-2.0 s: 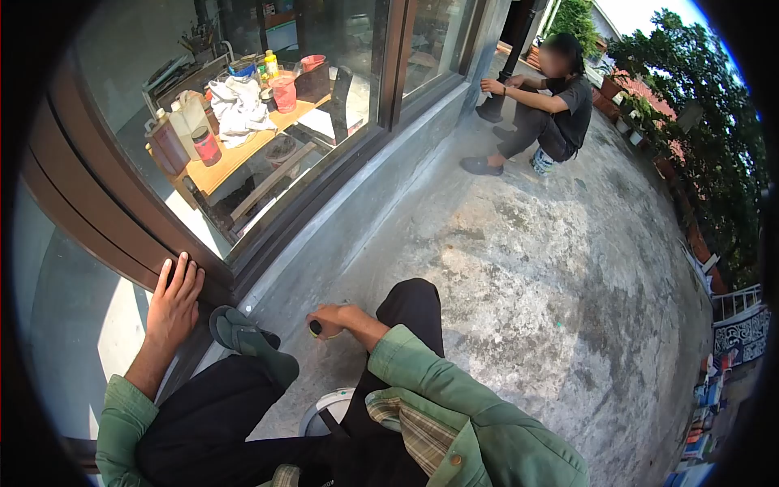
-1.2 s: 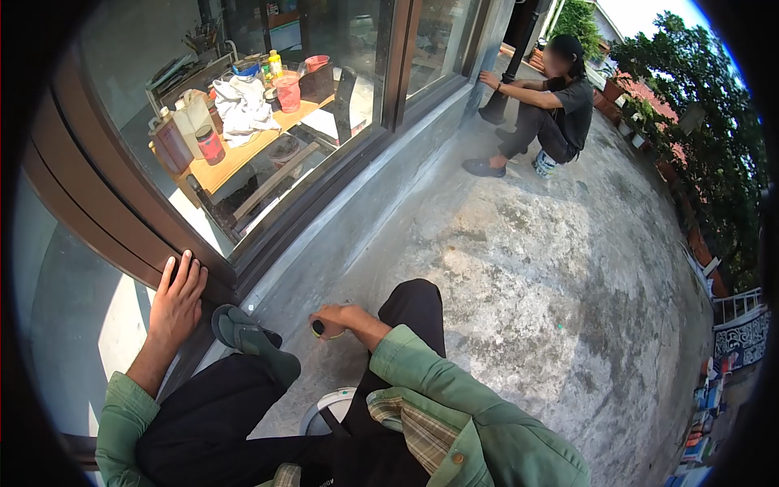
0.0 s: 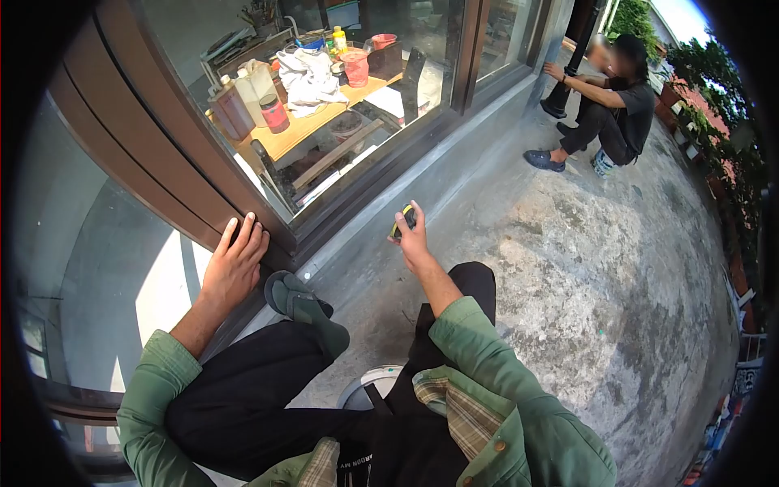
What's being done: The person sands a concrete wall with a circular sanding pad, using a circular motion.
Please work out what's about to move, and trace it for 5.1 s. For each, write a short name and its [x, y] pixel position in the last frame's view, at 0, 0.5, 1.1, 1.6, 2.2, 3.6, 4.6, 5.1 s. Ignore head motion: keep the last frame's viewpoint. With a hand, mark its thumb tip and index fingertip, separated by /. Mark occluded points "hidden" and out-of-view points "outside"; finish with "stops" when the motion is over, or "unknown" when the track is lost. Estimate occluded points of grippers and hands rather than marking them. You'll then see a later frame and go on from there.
black and yellow sanding pad: [405, 219] [396, 215] [380, 223] [375, 228] [372, 231] [392, 232] [394, 212] [388, 221]
left hand: [257, 265]/[265, 231] [258, 265]/[264, 230] [258, 264]/[264, 231] [258, 264]/[265, 230] [258, 265]/[265, 231] [270, 254]/[268, 225] [235, 183]/[236, 143] [231, 191]/[238, 153]
right hand: [397, 214]/[409, 202] [388, 207]/[405, 200] [372, 215]/[389, 211] [366, 221]/[384, 215] [364, 223]/[381, 216] [383, 226]/[396, 217] [387, 205]/[402, 202] [384, 213]/[398, 211]

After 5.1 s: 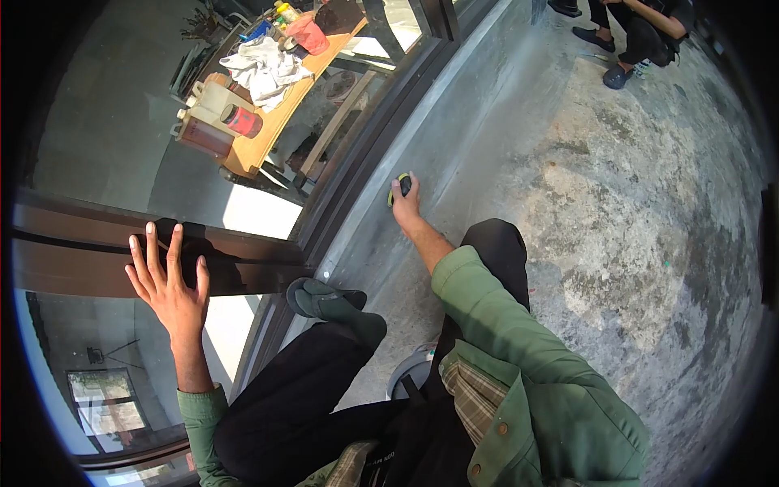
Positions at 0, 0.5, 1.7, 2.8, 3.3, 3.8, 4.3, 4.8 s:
black and yellow sanding pad: [402, 186] [410, 165] [419, 160] [412, 156] [418, 164] [410, 192] [403, 200] [401, 190]
right hand: [393, 181]/[411, 171] [399, 164]/[420, 150] [410, 158]/[428, 149] [400, 158]/[422, 144] [408, 161]/[427, 152] [404, 183]/[419, 178] [397, 193]/[410, 186] [391, 189]/[410, 178]

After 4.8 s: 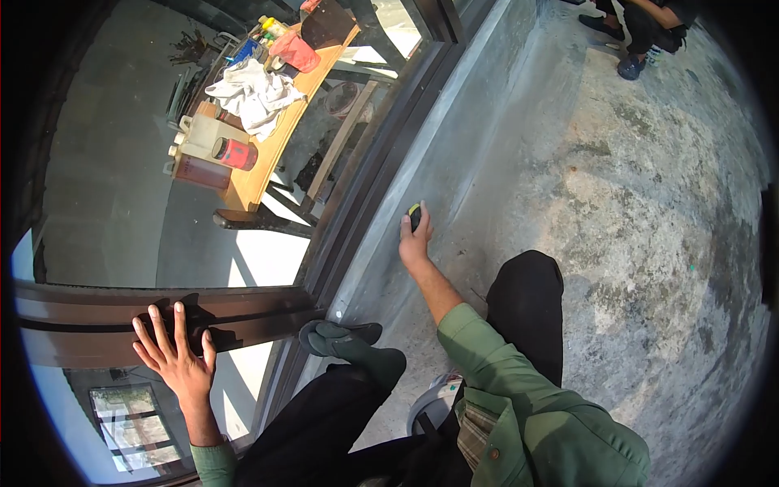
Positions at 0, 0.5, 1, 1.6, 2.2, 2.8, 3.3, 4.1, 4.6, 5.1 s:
black and yellow sanding pad: [414, 217] [415, 191] [427, 177] [427, 212] [415, 198] [423, 203] [413, 230] [410, 222] [412, 207] [421, 182]
right hand: [403, 217]/[422, 202] [406, 198]/[426, 175] [415, 183]/[435, 162] [418, 210]/[435, 195] [403, 203]/[425, 181] [408, 204]/[430, 187] [407, 225]/[423, 211] [399, 225]/[418, 208] [402, 212]/[420, 190] [410, 187]/[427, 165]

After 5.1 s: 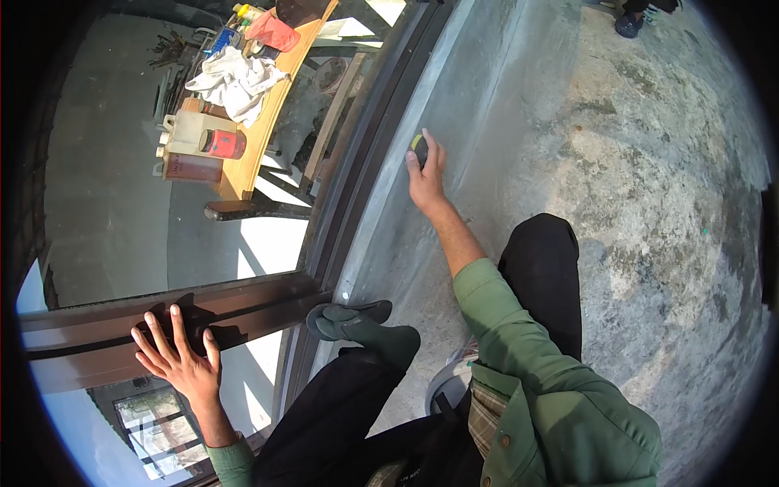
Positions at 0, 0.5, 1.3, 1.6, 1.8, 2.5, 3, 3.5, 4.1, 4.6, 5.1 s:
black and yellow sanding pad: [419, 149] [426, 144] [407, 167] [412, 215] [416, 170] [412, 196] [412, 190] [414, 165] [429, 153] [434, 150] [437, 154]
right hand: [407, 155]/[423, 130] [411, 156]/[428, 129] [395, 176]/[415, 155] [402, 208]/[420, 194] [403, 173]/[424, 154] [398, 198]/[418, 181] [400, 196]/[419, 176] [404, 172]/[421, 151] [418, 159]/[436, 141] [423, 152]/[441, 138] [427, 155]/[443, 141]

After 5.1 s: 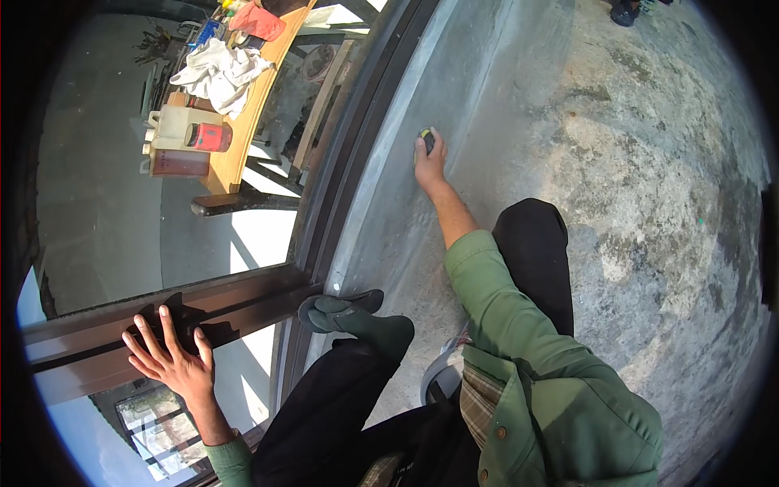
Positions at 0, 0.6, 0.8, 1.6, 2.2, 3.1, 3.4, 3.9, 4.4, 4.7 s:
black and yellow sanding pad: [427, 140] [409, 201] [404, 178] [395, 215] [402, 189] [401, 196] [381, 209] [396, 196] [401, 220] [404, 219]
right hand: [417, 141]/[433, 127] [400, 196]/[417, 183] [393, 181]/[413, 164] [388, 214]/[404, 198] [391, 190]/[410, 171] [392, 191]/[407, 174] [370, 215]/[387, 186] [385, 196]/[402, 176] [393, 213]/[403, 202] [399, 210]/[409, 202]

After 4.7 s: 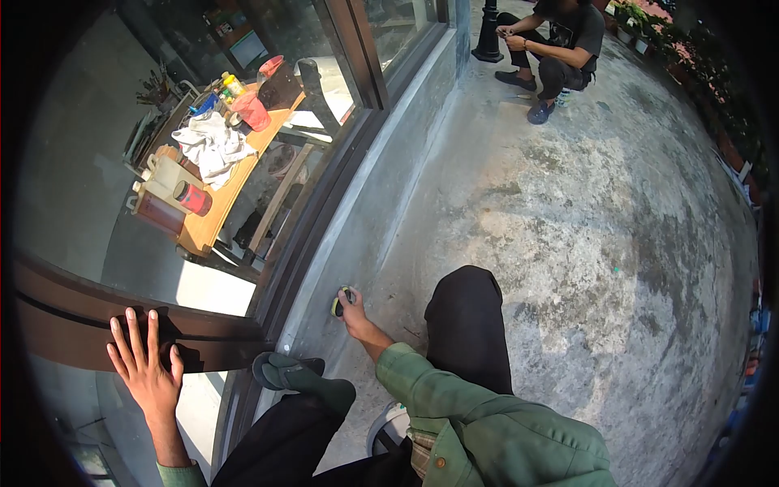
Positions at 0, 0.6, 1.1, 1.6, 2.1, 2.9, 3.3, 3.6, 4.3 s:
black and yellow sanding pad: [343, 300] [371, 254] [443, 224] [422, 219] [417, 235] [454, 235] [471, 228] [464, 235] [452, 212]
left hand: [165, 345]/[149, 311] [168, 349]/[144, 314] [389, 239]/[377, 226] [415, 230]/[411, 216] [404, 246]/[401, 233] [429, 230]/[435, 231] [452, 221]/[457, 221] [445, 228]/[449, 227] [443, 219]/[441, 220]
right hand: [340, 290]/[348, 286] [378, 227]/[372, 225] [461, 203]/[445, 188] [427, 218]/[422, 201] [404, 251]/[403, 216] [441, 255]/[442, 219] [456, 242]/[465, 205] [451, 249]/[454, 216] [447, 225]/[449, 200]

